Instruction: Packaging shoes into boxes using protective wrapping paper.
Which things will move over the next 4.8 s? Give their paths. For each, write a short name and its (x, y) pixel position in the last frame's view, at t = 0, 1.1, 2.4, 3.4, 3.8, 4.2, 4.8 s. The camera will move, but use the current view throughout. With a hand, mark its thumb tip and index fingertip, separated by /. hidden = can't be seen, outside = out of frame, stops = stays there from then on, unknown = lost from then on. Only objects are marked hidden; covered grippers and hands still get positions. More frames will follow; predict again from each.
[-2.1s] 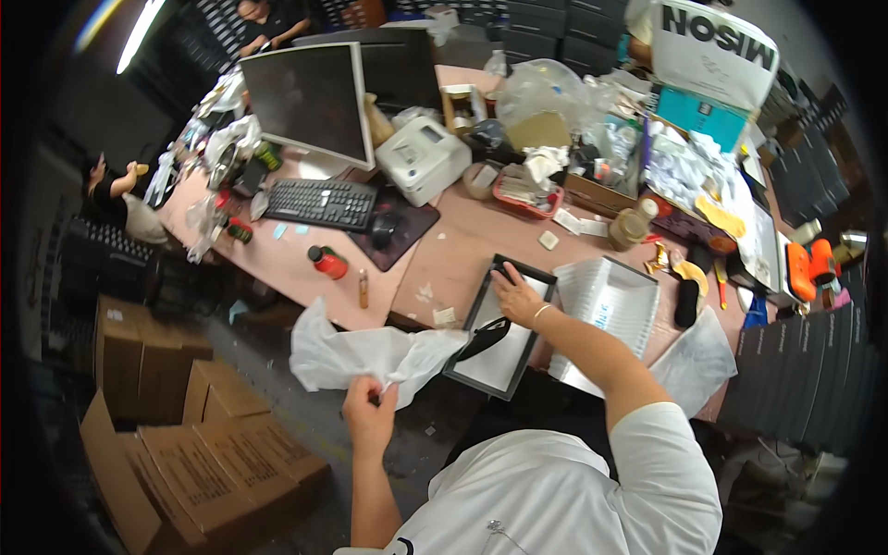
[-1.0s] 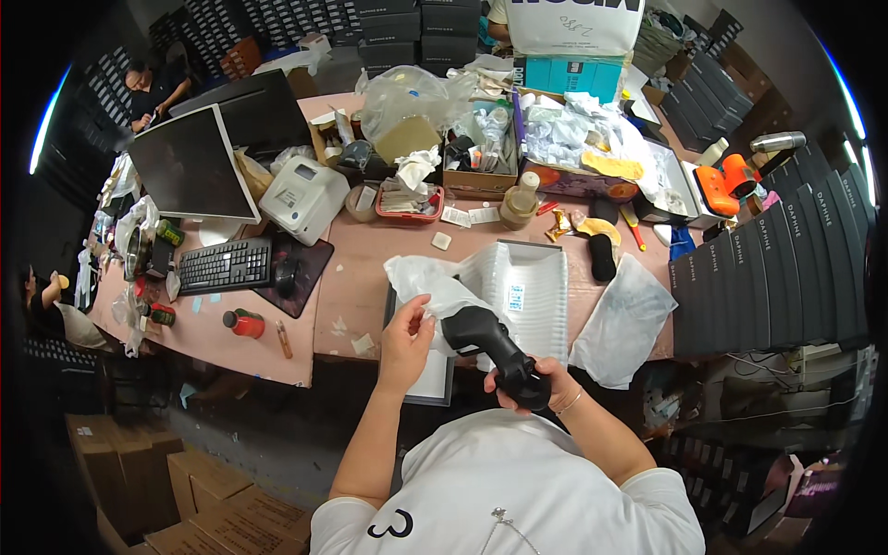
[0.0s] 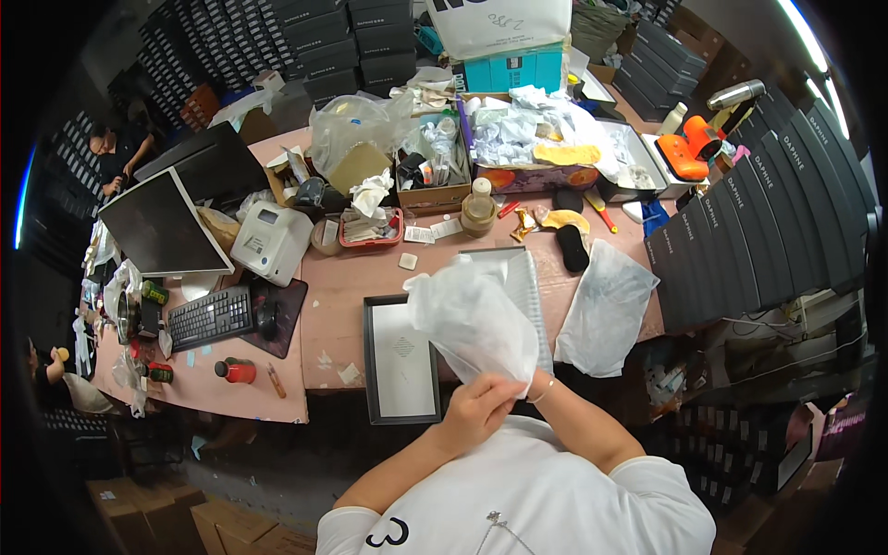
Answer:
black shoe: (488, 333) (568, 312) (473, 312) hidden hidden hidden hidden
white translucent shoe bag: (475, 321) (565, 308) (474, 305) (486, 275) (486, 275) hidden hidden
shoe in a white translucent bag: (605, 308) (605, 308) (605, 308) (606, 313) (625, 286) (528, 344) (473, 311)
white striped wrapping paper: (516, 296) (516, 296) (490, 317) (552, 302) (581, 305) (569, 236) (569, 236)
left hand: (508, 399)/(523, 389) (523, 362)/(518, 336) (505, 399)/(504, 394) (507, 340)/(488, 310) (524, 273)/(525, 280) (487, 341)/(498, 329) (419, 326)/(428, 313)
right hand: (480, 345)/(464, 326) (571, 325)/(564, 308) (487, 358)/(492, 345) (625, 360)/(628, 344) (631, 280)/(625, 257) (561, 393)/(540, 390) (538, 338)/(559, 299)

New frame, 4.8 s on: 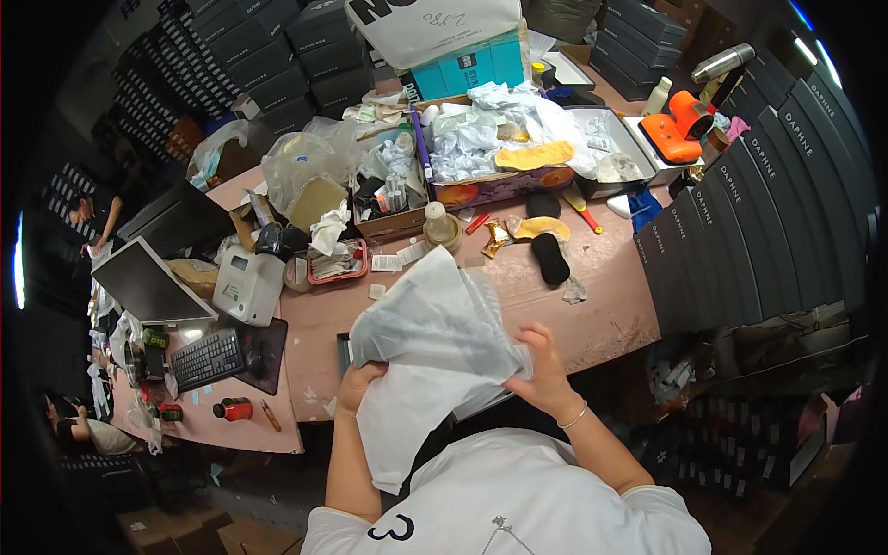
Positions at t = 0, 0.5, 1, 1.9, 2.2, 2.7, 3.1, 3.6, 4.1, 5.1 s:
shoe in a white translucent bag: (429, 352) (473, 315) (450, 325) (434, 329) (427, 325) hidden hidden hidden hidden hidden
dark gray shoebox lid: (346, 364) (346, 364) (346, 364) (346, 364) (346, 364) (294, 403) (430, 365) (434, 355) (595, 314) hidden
gray shoebox base with white interior: (465, 354) (465, 354) (465, 354) (465, 354) (465, 354) (465, 354) (445, 362) (424, 348) (515, 288) hidden
white striped wrapping paper: (481, 296) (481, 296) (481, 296) (460, 347) (450, 354) (437, 354) hidden hidden hidden hidden
left hand: (383, 367)/(393, 351) (459, 348)/(460, 328) (462, 362)/(442, 342) (473, 347)/(452, 326) (417, 386)/(402, 370) (353, 426)/(361, 417) (413, 367)/(412, 358) (396, 346)/(405, 348) (449, 317)/(417, 274) (764, 401)/(782, 387)
right hand: (499, 375)/(517, 335) (489, 371)/(513, 319) (468, 354)/(487, 340) (494, 398)/(482, 380) (481, 348)/(491, 313) (443, 370)/(440, 336) (464, 338)/(478, 334) (449, 317)/(460, 322) (557, 428)/(590, 330) (746, 361)/(748, 348)

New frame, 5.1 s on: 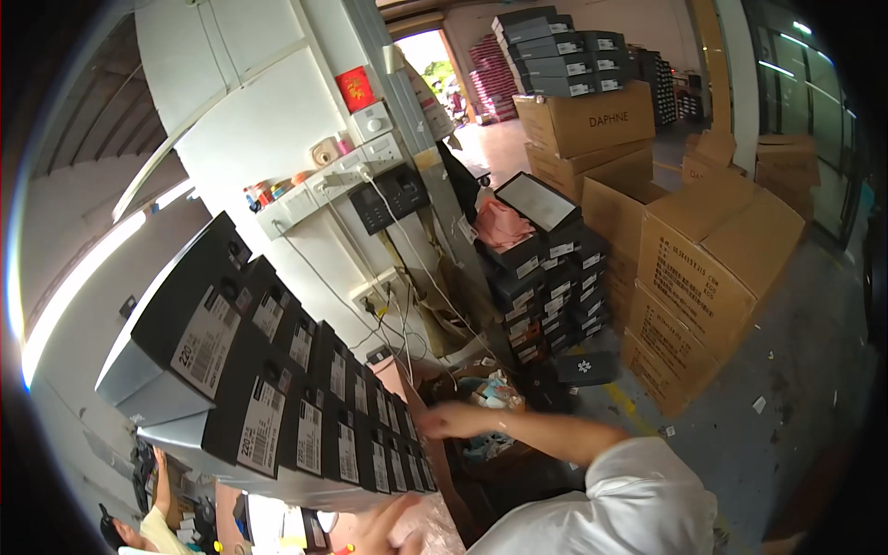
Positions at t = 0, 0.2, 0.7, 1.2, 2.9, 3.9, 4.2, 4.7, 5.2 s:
white tissue: hidden hidden hidden (461, 169) hidden (519, 334) (496, 387) hidden hidden
left hand: (421, 526)/(402, 500) (472, 508)/(465, 491) (500, 398)/(492, 388) (504, 332)/(494, 322) (538, 272)/(564, 237) (512, 338)/(502, 331) (480, 381)/(482, 362) (618, 356)/(625, 315) (635, 275)/(629, 236)
right hand: (426, 437)/(417, 424) (493, 413)/(486, 403) (467, 179)/(477, 161) (473, 181)/(474, 181) (578, 231)/(548, 214) (540, 335)/(520, 330) (492, 359)/(473, 362) (483, 454)/(466, 462) (521, 411)/(502, 419)

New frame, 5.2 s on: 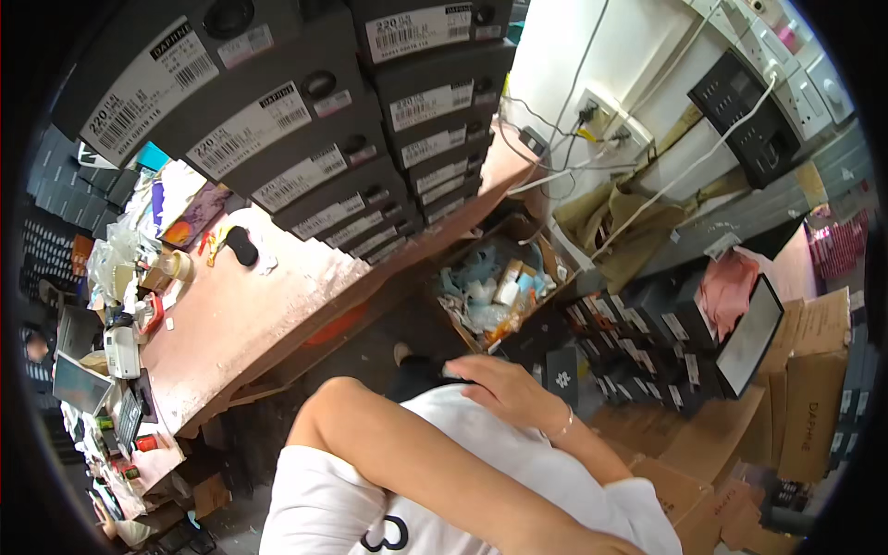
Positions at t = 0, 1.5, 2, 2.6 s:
left hand: outside (333, 353)/(330, 351) (174, 330)/(174, 329) (165, 299)/(159, 297)
right hand: (466, 389)/(455, 364) (488, 369)/(486, 351) (339, 349)/(339, 334) (278, 365)/(288, 353)

